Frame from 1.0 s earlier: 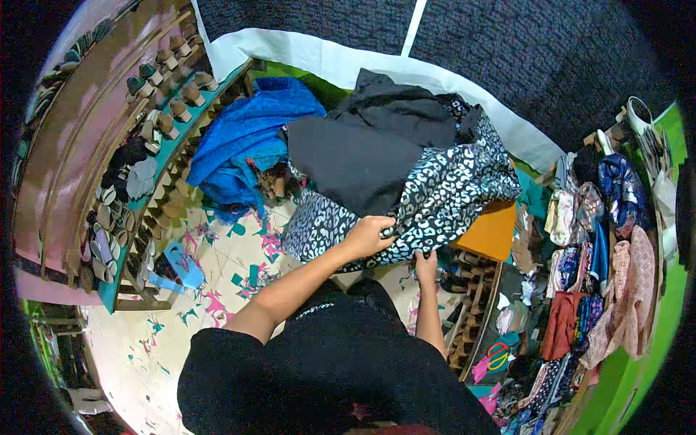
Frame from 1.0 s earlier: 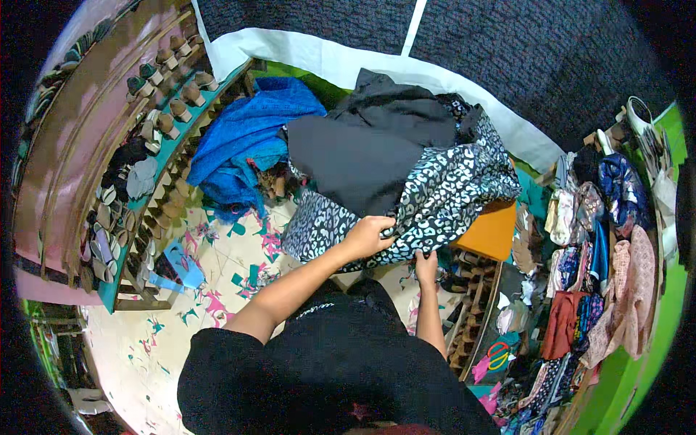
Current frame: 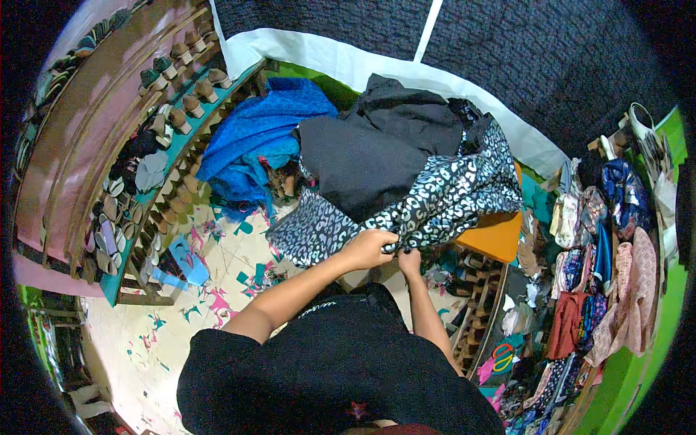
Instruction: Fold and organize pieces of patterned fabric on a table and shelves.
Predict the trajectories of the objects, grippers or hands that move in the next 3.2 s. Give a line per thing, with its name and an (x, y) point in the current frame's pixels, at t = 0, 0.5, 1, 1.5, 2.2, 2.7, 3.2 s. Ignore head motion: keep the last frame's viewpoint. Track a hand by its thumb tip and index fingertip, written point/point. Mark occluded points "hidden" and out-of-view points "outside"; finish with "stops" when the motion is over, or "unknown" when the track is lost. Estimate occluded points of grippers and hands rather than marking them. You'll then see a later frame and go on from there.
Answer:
black leopard-print fabric: (422, 191) (411, 194) (417, 185) (417, 180) (440, 178) (433, 185) (432, 185)
left hand: (394, 254)/(389, 245) (399, 282)/(404, 272) (372, 265)/(360, 258) (367, 265)/(361, 253) (406, 240)/(397, 217) (413, 233)/(399, 223) (414, 239)/(398, 231)
right hand: (398, 247)/(404, 248) (391, 249)/(388, 246) (436, 237)/(434, 238) (402, 205)/(389, 201) (402, 229)/(398, 223) (433, 172)/(429, 170) (443, 171)/(444, 166)

